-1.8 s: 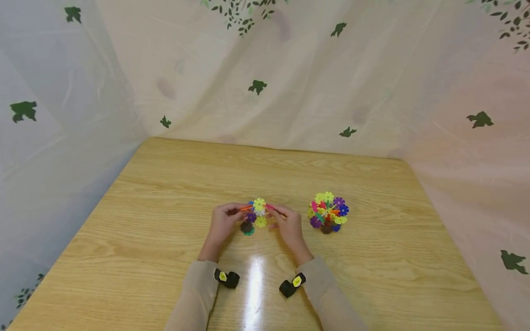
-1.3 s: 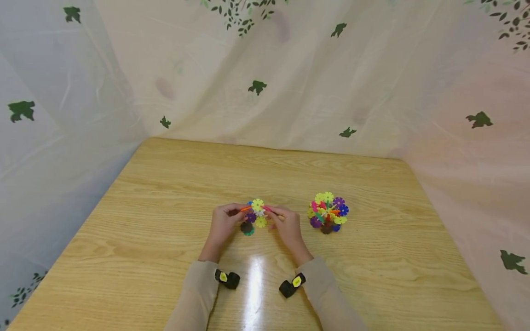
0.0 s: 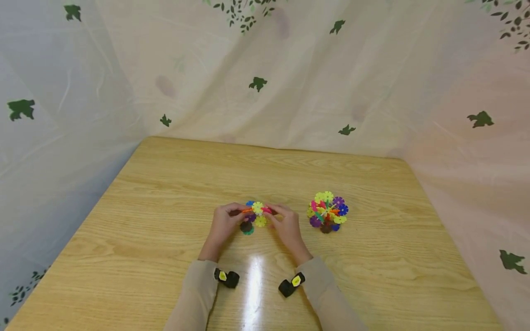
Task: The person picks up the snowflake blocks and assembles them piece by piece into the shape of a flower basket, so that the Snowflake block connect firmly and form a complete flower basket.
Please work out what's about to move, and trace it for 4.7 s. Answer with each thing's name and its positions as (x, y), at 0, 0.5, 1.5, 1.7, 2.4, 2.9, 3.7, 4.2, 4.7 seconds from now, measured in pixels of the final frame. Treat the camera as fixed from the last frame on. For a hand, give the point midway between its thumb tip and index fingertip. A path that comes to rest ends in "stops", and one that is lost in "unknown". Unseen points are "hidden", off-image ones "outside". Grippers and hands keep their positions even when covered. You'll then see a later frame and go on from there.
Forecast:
orange, yellow and pink snowflake block chain: (258, 208) (260, 211) (260, 213) (259, 213) (259, 209) (251, 208) (243, 205) stops
right hand: (264, 209) (263, 211) (263, 213) (262, 214) (261, 209) (259, 212) (260, 220) (263, 211) (260, 214)

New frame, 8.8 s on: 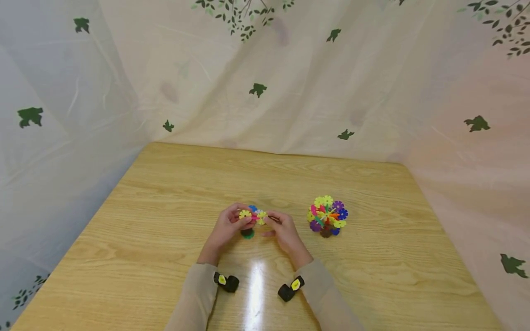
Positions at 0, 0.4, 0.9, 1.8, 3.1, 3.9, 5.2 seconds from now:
orange, yellow and pink snowflake block chain: (245, 216) (245, 216) (245, 216) (244, 216) (240, 214) (243, 214) (231, 210)
yellow snowflake block: (261, 218) (261, 218) (262, 218) (261, 217) (260, 217) (260, 217) (249, 210)
brown snowflake block: (247, 232) (247, 232) (247, 232) (247, 232) (247, 232) (247, 232) (257, 213)
left hand: (252, 214) (252, 214) (252, 214) (251, 214) (250, 213) (253, 215) (241, 210)

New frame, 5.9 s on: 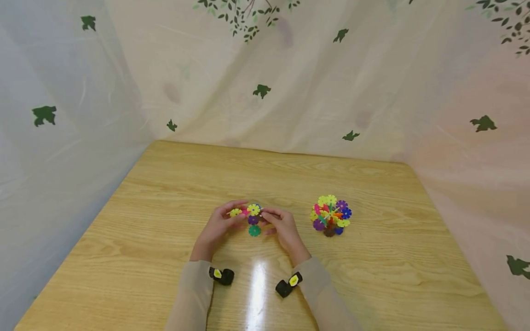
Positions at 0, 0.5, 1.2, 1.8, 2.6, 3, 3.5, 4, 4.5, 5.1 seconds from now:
orange, yellow and pink snowflake block chain: (235, 212) (235, 214) (241, 215) (232, 211) (223, 209) (224, 209) (227, 211) (231, 214) stops
yellow snowflake block: (253, 210) (252, 209) (256, 212) (249, 207) (240, 203) (241, 203) (244, 205) (247, 208) stops
brown snowflake block: (261, 211) (262, 212) (264, 213) (258, 211) (248, 206) (249, 205) (252, 208) (254, 213) stops
green snowflake block: (254, 231) (254, 231) (254, 231) (254, 231) (254, 231) (255, 228) (263, 213) stops
left hand: (248, 209) (250, 210) (251, 212) (244, 208) (237, 204) (237, 203) (240, 205) (244, 208) stops
right hand: (263, 212) (265, 210) (265, 212) (264, 211) (253, 231) (254, 228) (264, 214) (265, 217) stops

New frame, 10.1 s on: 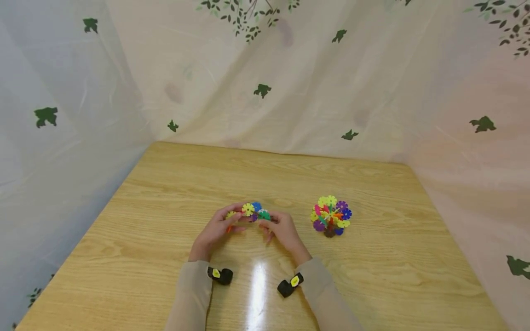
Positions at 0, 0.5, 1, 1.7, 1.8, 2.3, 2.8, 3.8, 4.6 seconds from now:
orange, yellow and pink snowflake block chain: (231, 215) (217, 212) (214, 212) (216, 210) (217, 210) (219, 211) (224, 216) (229, 235) (229, 237)
yellow snowflake block: (248, 210) (233, 204) (229, 204) (232, 204) (234, 203) (236, 202) (238, 203) (236, 214) (235, 216)
brown snowflake block: (256, 213) (242, 207) (238, 207) (241, 207) (242, 206) (244, 204) (247, 203) (244, 213) (243, 214)
green snowflake block: (264, 216) (251, 209) (247, 209) (250, 209) (251, 208) (253, 206) (256, 203) (252, 209) (251, 213)
left hand: (246, 210) (231, 204) (226, 204) (229, 203) (230, 203) (233, 205) (238, 203) (245, 211) (247, 212)

